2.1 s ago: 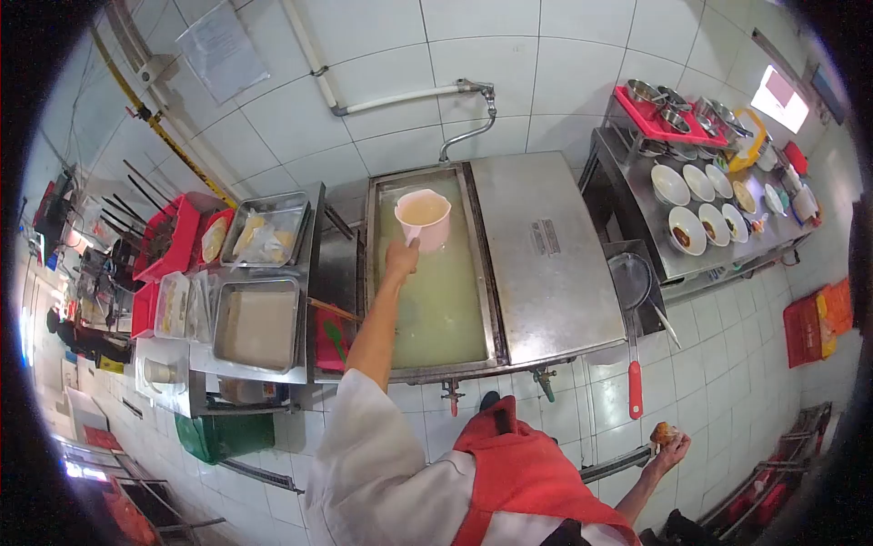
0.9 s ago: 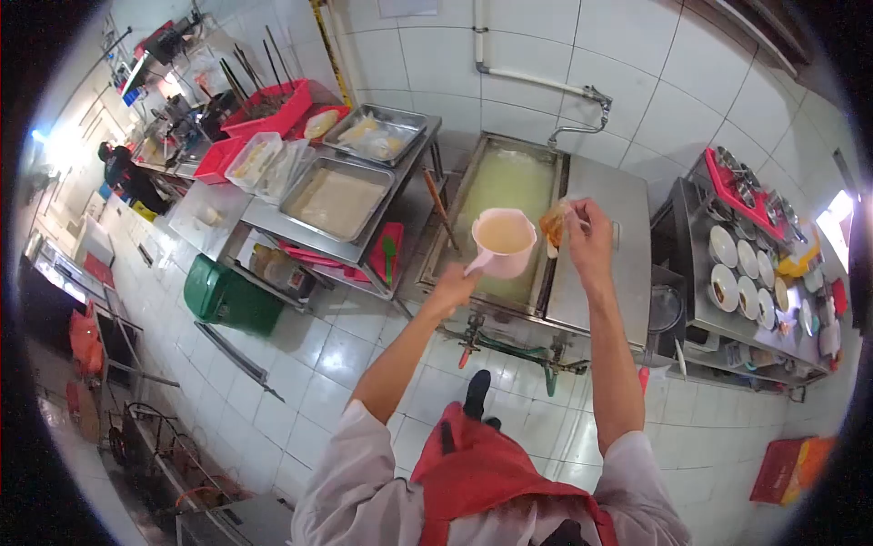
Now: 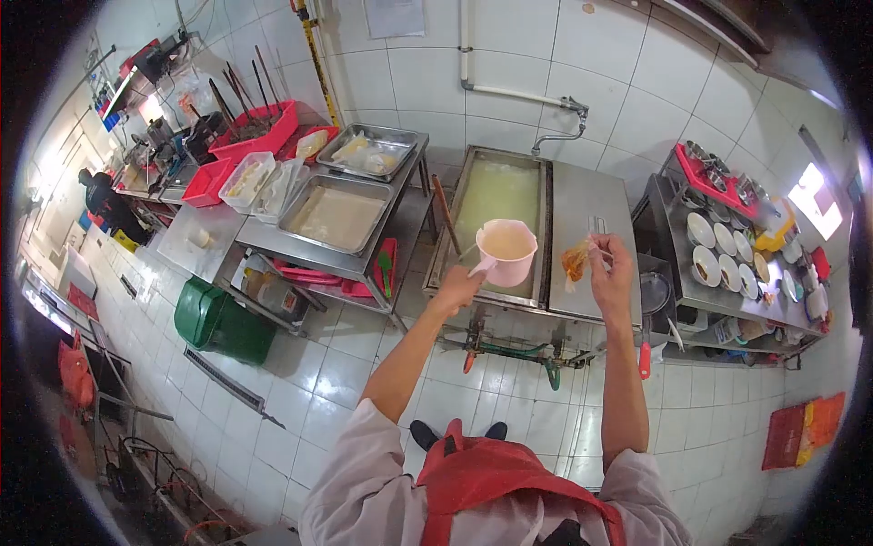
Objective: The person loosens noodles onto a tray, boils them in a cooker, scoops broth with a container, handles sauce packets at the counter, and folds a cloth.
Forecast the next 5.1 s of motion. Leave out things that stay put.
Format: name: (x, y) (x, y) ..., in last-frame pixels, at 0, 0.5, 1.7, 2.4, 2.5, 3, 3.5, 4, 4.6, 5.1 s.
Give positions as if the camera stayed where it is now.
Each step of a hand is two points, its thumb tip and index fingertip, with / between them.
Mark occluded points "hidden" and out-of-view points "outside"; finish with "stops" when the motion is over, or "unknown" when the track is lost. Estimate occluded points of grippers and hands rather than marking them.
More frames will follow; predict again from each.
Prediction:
pink plastic scoop with handle: (505, 253) (479, 265) (336, 317) (513, 242) (518, 241) (511, 233) (513, 236) (523, 241) (480, 244) (353, 303)
clear packet of brown seasoning: (574, 262) (507, 241) (357, 304) (525, 233) (528, 231) (522, 226) (521, 232) (527, 239) (478, 243) (350, 307)
left hand: (485, 273)/(480, 288) (460, 299)/(448, 307) (335, 375)/(336, 371) (384, 391)/(384, 384) (366, 415)/(366, 413) (374, 485)/(376, 485) (365, 463)/(367, 464) (378, 472)/(382, 472) (364, 466)/(365, 467) (342, 485)/(346, 486)
right hand: (592, 247)/(592, 242) (522, 231)/(525, 224) (331, 359)/(326, 365) (507, 268)/(501, 273) (511, 265)/(506, 271) (502, 260)/(500, 264) (505, 263)/(502, 268) (513, 268)/(510, 273) (488, 288)/(486, 298) (370, 345)/(373, 356)

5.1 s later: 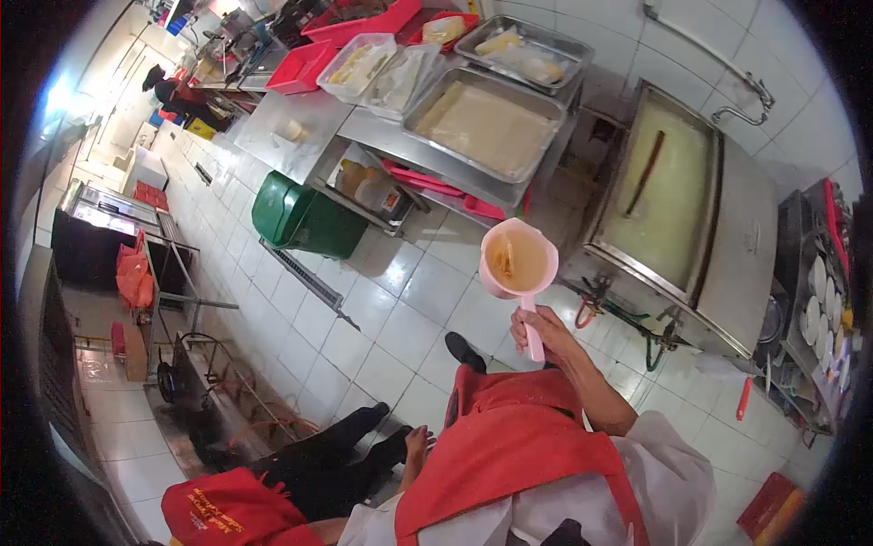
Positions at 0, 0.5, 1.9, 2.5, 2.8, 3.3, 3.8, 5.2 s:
pink plastic scoop with handle: (518, 261) (453, 213) (475, 198) (475, 198) (477, 197) (490, 194) (471, 217) (732, 231)
clear packet of brown seasoning: (505, 257) (451, 215) hidden hidden hidden hidden hidden hidden
left hand: (423, 425)/(424, 424) (323, 399)/(326, 400) (364, 423)/(370, 427) (370, 406)/(377, 408) (356, 415)/(361, 417) (349, 436)/(353, 437) (351, 414)/(354, 414) (388, 407)/(392, 407)
right hand: (522, 313)/(520, 324) (454, 254)/(455, 262) (501, 225)/(495, 234) (478, 308)/(483, 316) (488, 235)/(495, 241) (493, 221)/(510, 226) (482, 254)/(487, 261) (718, 263)/(721, 275)

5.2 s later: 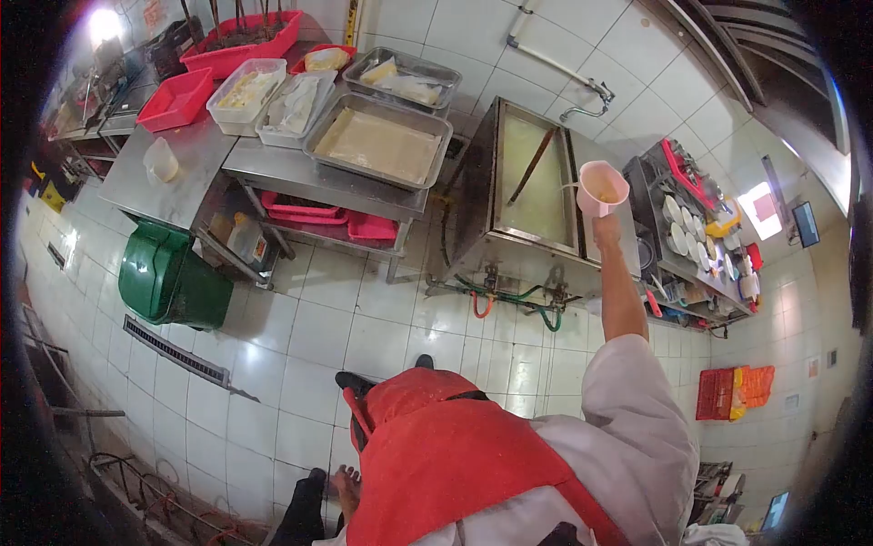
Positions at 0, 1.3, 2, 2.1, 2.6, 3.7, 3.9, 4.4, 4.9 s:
pink plastic scoop with handle: (602, 190) (599, 194) (592, 203) (581, 204) (403, 243) (370, 226) (367, 224) (369, 235) (369, 235)
left hand: (340, 462)/(342, 462) (334, 439)/(335, 439) (330, 431)/(332, 429) (328, 428)/(330, 427) (309, 414)/(311, 414) (259, 471)/(262, 472) (271, 468)/(276, 469) (338, 464)/(341, 463) (311, 419)/(314, 419)
right hand: (594, 218)/(598, 226) (597, 220)/(599, 229) (592, 237)/(590, 241) (584, 246)/(583, 252) (432, 297)/(441, 302) (366, 248)/(378, 251) (362, 252)/(370, 259) (415, 335)/(423, 319) (453, 340)/(461, 339)

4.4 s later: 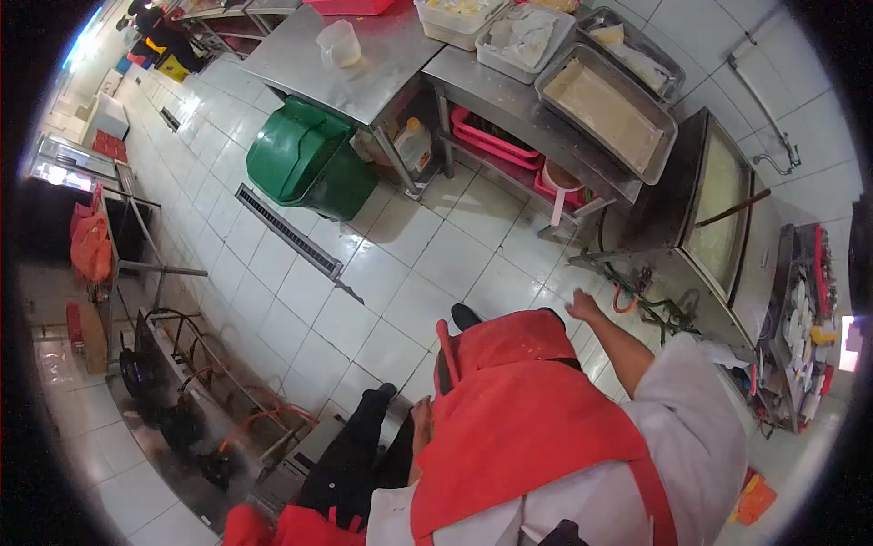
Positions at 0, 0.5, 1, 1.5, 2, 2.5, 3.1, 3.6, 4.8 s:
left hand: (426, 397)/(428, 396) (426, 349)/(427, 348) (453, 283)/(455, 285) (612, 318)/(604, 316) (617, 346)/(608, 346) (575, 366)/(567, 367) (620, 315)/(619, 316) (618, 299)/(614, 290) (681, 385)/(680, 386)
right hand: (563, 307)/(574, 294) (598, 329)/(603, 331) (616, 364)/(616, 375) (613, 430)/(605, 434) (583, 462)/(573, 463) (606, 465)/(598, 469) (689, 445)/(684, 448) (677, 476)/(671, 480) (651, 485)/(645, 487)

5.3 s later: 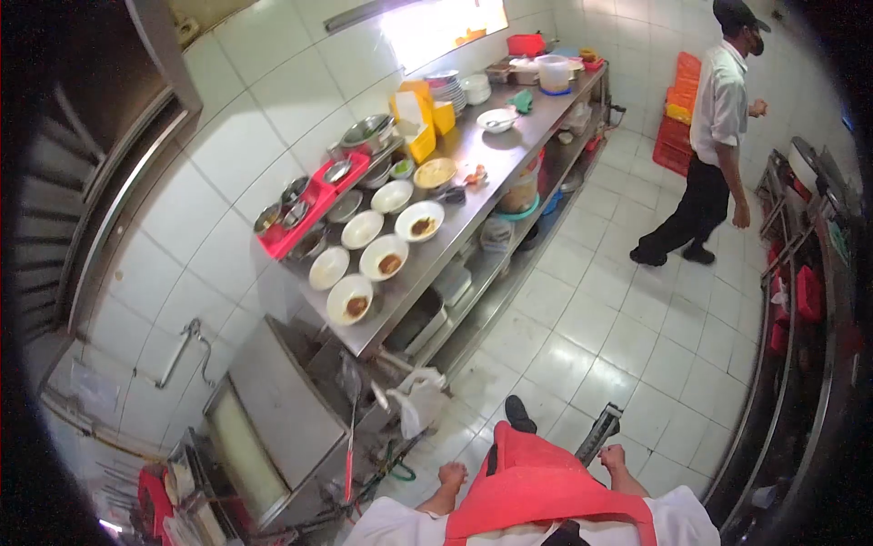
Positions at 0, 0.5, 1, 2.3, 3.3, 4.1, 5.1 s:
green cloth: (521, 101) (521, 101) (521, 101) (530, 142) (516, 221) (463, 167) (463, 167)
orange sauce packet: (471, 180) (471, 180) (471, 180) (471, 180) hidden (468, 139) (491, 148)
orange sauce packet: (480, 173) (480, 173) (480, 173) (480, 173) hidden (475, 115) (519, 95)
left hand: (462, 466)/(464, 467) (495, 350)/(497, 352) (543, 206)/(543, 210) (568, 217)/(567, 223) (505, 200)/(504, 195) (486, 122)/(478, 125) (490, 126)/(487, 127)
right hand: (602, 449)/(601, 457) (621, 363)/(623, 369) (600, 213)/(603, 214) (546, 133)/(533, 127) (480, 174)/(474, 174) (478, 116)/(471, 116) (523, 86)/(519, 86)

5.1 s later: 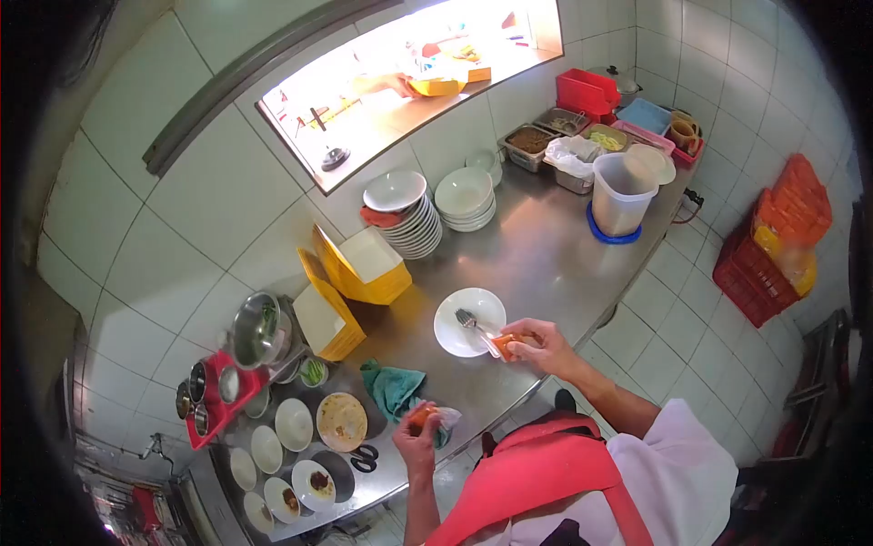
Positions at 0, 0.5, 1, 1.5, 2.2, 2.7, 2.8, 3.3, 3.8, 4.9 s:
orange sauce packet: (428, 415) (478, 391) (519, 350) (555, 327) (595, 295) (637, 315) (641, 339) hidden hidden (642, 213)
orange sauce packet: (507, 345) (553, 317) (584, 288) (606, 284) (622, 272) (641, 305) (646, 331) hidden hidden (650, 203)
left hand: (419, 412)/(415, 407) (457, 380)/(452, 370) (514, 341)/(507, 329) (535, 323)/(534, 306) (597, 291)/(593, 279) (627, 310)/(627, 299) (624, 314)/(626, 303) (570, 320)/(570, 315) (565, 338)/(565, 334) (568, 333)/(567, 329)
right hand: (526, 321)/(519, 314) (574, 295)/(568, 292) (603, 268)/(597, 264) (635, 256)/(625, 251) (647, 259)/(623, 257) (651, 306)/(642, 301) (652, 329)/(648, 326) (628, 348)/(627, 348) (640, 266)/(638, 265) (658, 212)/(660, 209)

